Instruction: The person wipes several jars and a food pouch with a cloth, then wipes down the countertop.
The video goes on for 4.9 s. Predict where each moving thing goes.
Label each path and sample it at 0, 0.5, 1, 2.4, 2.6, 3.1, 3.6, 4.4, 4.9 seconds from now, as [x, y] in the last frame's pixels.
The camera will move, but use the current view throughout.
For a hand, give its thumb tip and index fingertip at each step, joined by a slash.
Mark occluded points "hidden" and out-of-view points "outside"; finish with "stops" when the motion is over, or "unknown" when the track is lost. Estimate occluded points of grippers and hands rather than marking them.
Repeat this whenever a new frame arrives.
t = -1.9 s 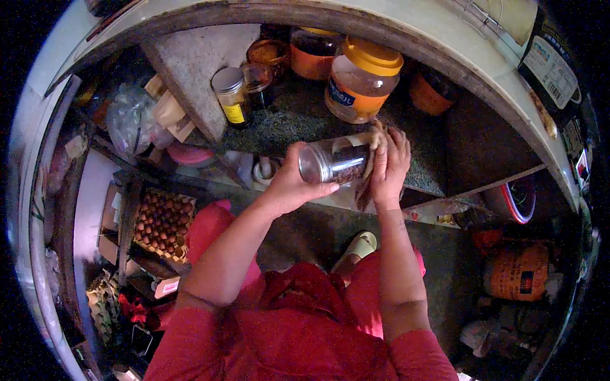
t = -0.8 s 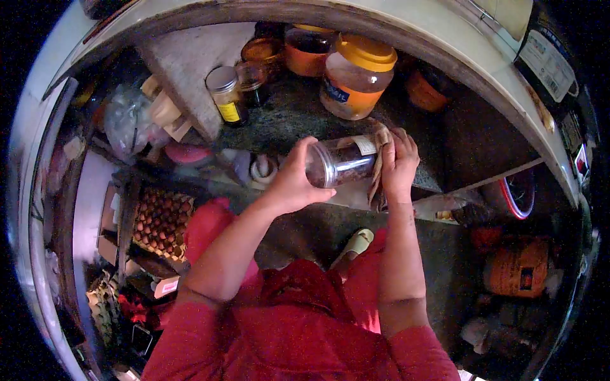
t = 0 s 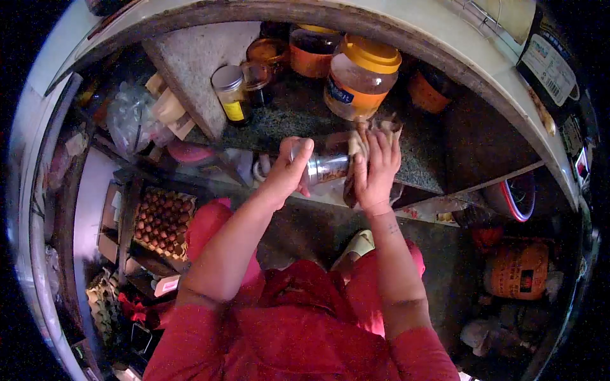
clear plastic jar with dark contents: [329, 160] [341, 160] [331, 161] [338, 166] [350, 164] [355, 176] [359, 175] [374, 153] [370, 152]
beige wiping cloth: [364, 148] [322, 163] [372, 160] [369, 156] [397, 160] [411, 158] [413, 148] [381, 189] [405, 174]
left hand: [310, 141]/[302, 143] [299, 145]/[305, 150] [308, 149]/[289, 130] [314, 154]/[316, 163] [317, 157]/[317, 163] [313, 166]/[311, 165] [312, 168]/[314, 152] [349, 184]/[344, 140] [343, 187]/[363, 184]
right hand: [357, 156]/[370, 131] [318, 183]/[331, 148] [379, 141]/[381, 139] [376, 150]/[388, 130] [406, 146]/[398, 137] [409, 137]/[395, 127] [410, 152]/[403, 136] [373, 162]/[355, 146] [382, 154]/[391, 139]

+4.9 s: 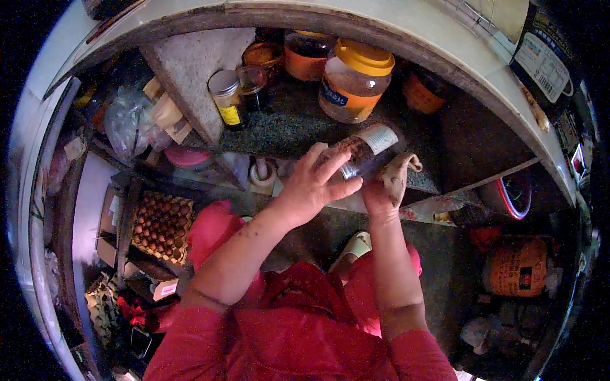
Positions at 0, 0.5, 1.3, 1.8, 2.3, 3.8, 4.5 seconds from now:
clear plastic jar with dark contents: [362, 152] [346, 167] [351, 163] [345, 162] [324, 166] [326, 169] [330, 156]
beige wiping cloth: [398, 173] [358, 162] [383, 148] [376, 149] [361, 147] [354, 155] [374, 145]
left hand: [336, 187]/[356, 183] [330, 195]/[349, 189] [320, 192]/[346, 172] [329, 196]/[327, 143] [319, 166]/[301, 156] [327, 195]/[308, 147] [321, 187]/[294, 146]
right hand: [375, 154]/[383, 139] [354, 171]/[363, 146] [388, 143]/[393, 129] [379, 147]/[389, 135] [364, 150]/[377, 134] [353, 163]/[378, 140] [370, 144]/[383, 128]

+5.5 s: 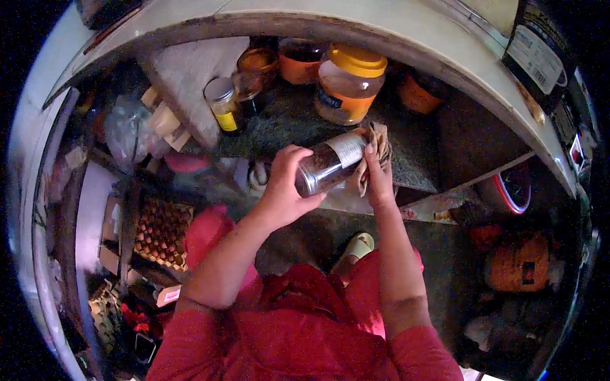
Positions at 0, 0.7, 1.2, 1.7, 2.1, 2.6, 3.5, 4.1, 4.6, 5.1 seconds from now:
clear plastic jar with dark contents: [333, 162] [410, 147] [445, 105] [446, 111] stops
beige wiping cloth: [375, 152] [397, 185] [411, 169] [417, 167] [399, 167] [423, 169] [425, 178] [363, 157] [365, 155] [317, 148]
black and yellow food pouch: [537, 52] [537, 52] [537, 52] [537, 52] [537, 52] [522, 58] [269, 159] [319, 164] [314, 160] [325, 161]
left hand: [319, 194]/[304, 150] [393, 167]/[392, 122] [449, 124]/[439, 79] [455, 126]/[457, 105] [566, 163]/[580, 137] [542, 38]/[534, 49] [269, 215]/[282, 211] [316, 213]/[318, 223] [274, 145]/[271, 150] [284, 160]/[286, 155]
right hand: [367, 149]/[373, 140] [408, 169]/[384, 157] [418, 163]/[409, 159] [420, 162]/[414, 164] [407, 161]/[397, 157] [428, 163]/[424, 169] [439, 174]/[429, 168] [361, 184]/[371, 155] [362, 182]/[368, 157] [303, 180]/[309, 150]

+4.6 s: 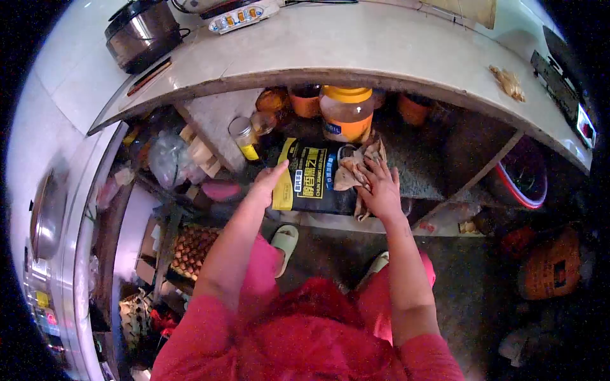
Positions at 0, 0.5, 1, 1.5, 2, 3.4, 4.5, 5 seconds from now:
beige wiping cloth: [358, 166] [317, 164] [342, 159] [353, 158] [339, 162] [389, 172] [414, 145] [431, 166]
black and yellow food pouch: [322, 177] [331, 176] [331, 180] [332, 181] [335, 184] [333, 183] [352, 177] [347, 177]
left hand: [286, 166]/[286, 171] [297, 178]/[299, 175] [297, 181]/[298, 178] [299, 185]/[302, 180] [301, 191]/[303, 186] [302, 192]/[304, 185] [295, 162]/[288, 144] [287, 165]/[304, 168]
right hand: [359, 189]/[361, 167] [308, 191]/[311, 166] [342, 176]/[338, 155] [345, 175]/[341, 154] [338, 187]/[328, 164] [390, 191]/[389, 175] [400, 172]/[402, 163] [432, 175]/[440, 159]

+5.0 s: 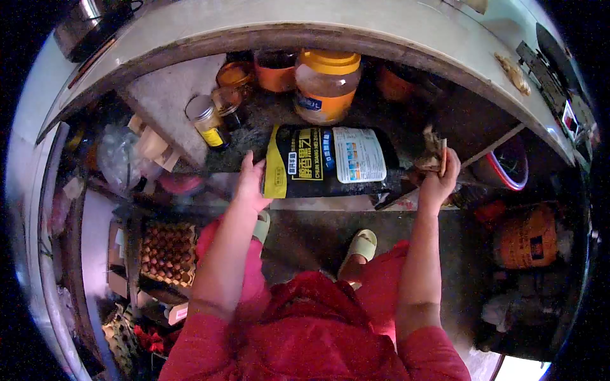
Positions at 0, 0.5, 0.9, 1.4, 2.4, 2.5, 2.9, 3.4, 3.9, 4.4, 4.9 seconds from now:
beige wiping cloth: [432, 153] [346, 149] [295, 155] [347, 138] [356, 178] [367, 175] [368, 141] [296, 152] [323, 171] [404, 141] [459, 177]
black and yellow food pouch: [331, 162] [327, 168] [328, 169] [329, 169] [330, 166] [329, 167] [330, 167] [328, 165] [331, 166] [389, 138] [457, 136]
left hand: [260, 154]/[280, 155] [286, 178]/[285, 170] [284, 175]/[286, 168] [286, 178]/[285, 170] [285, 177]/[284, 168] [285, 177]/[285, 168] [286, 178]/[283, 169] [259, 158]/[272, 169] [278, 165]/[281, 166] [276, 153]/[298, 165] [292, 159]/[309, 171]
right hand: [432, 163]/[442, 147] [342, 163]/[348, 146] [294, 187]/[291, 166] [345, 164]/[346, 142] [358, 205]/[358, 193] [369, 200]/[371, 189] [358, 156]/[366, 136] [291, 189]/[281, 169] [330, 214]/[317, 188] [405, 177]/[412, 165] [449, 163]/[463, 161]

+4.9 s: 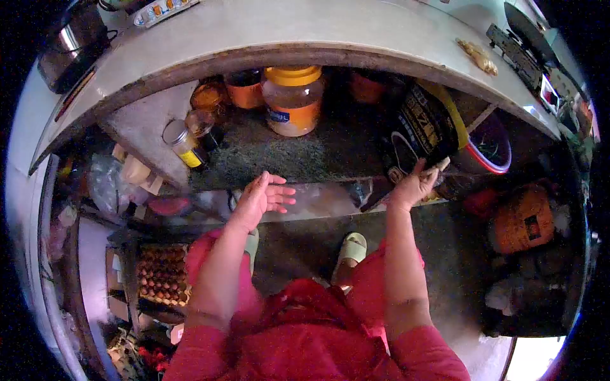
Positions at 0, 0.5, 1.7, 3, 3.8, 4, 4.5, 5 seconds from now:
beige wiping cloth: [434, 169] [416, 152] [422, 167] [417, 167] [285, 256] [300, 258] [282, 253] [293, 258]
black and yellow food pouch: [424, 129] [407, 118] stops
piece of ginger root: [478, 57] [478, 57] hidden [299, 143] [283, 153] stops
left hand: [263, 172]/[282, 182] [273, 178]/[288, 188] [492, 69]/[480, 41] [303, 161]/[299, 132] [284, 247]/[290, 242] [289, 249]/[297, 251] [277, 244]/[282, 248] [288, 246]/[294, 250]
right hand: [421, 157]/[436, 152] [403, 145]/[416, 144] [420, 169]/[422, 164] [419, 168]/[419, 161] [428, 346]/outside [418, 372]/outside [414, 304]/[412, 304] [499, 307]/[495, 308]

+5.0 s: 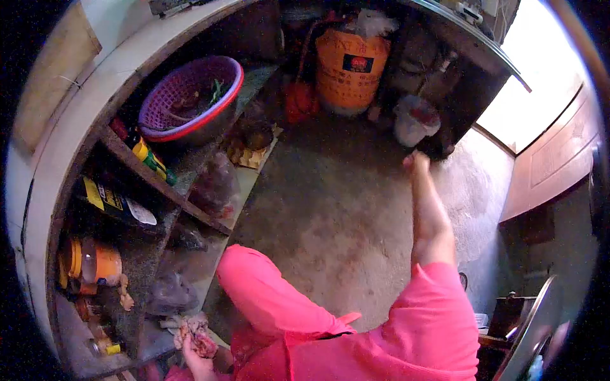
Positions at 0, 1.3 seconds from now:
beige wiping cloth: [195, 336] [157, 342]
left hand: [183, 334]/[190, 332] [203, 356]/[175, 343]
right hand: [411, 149]/[409, 153] [157, 329]/[148, 320]

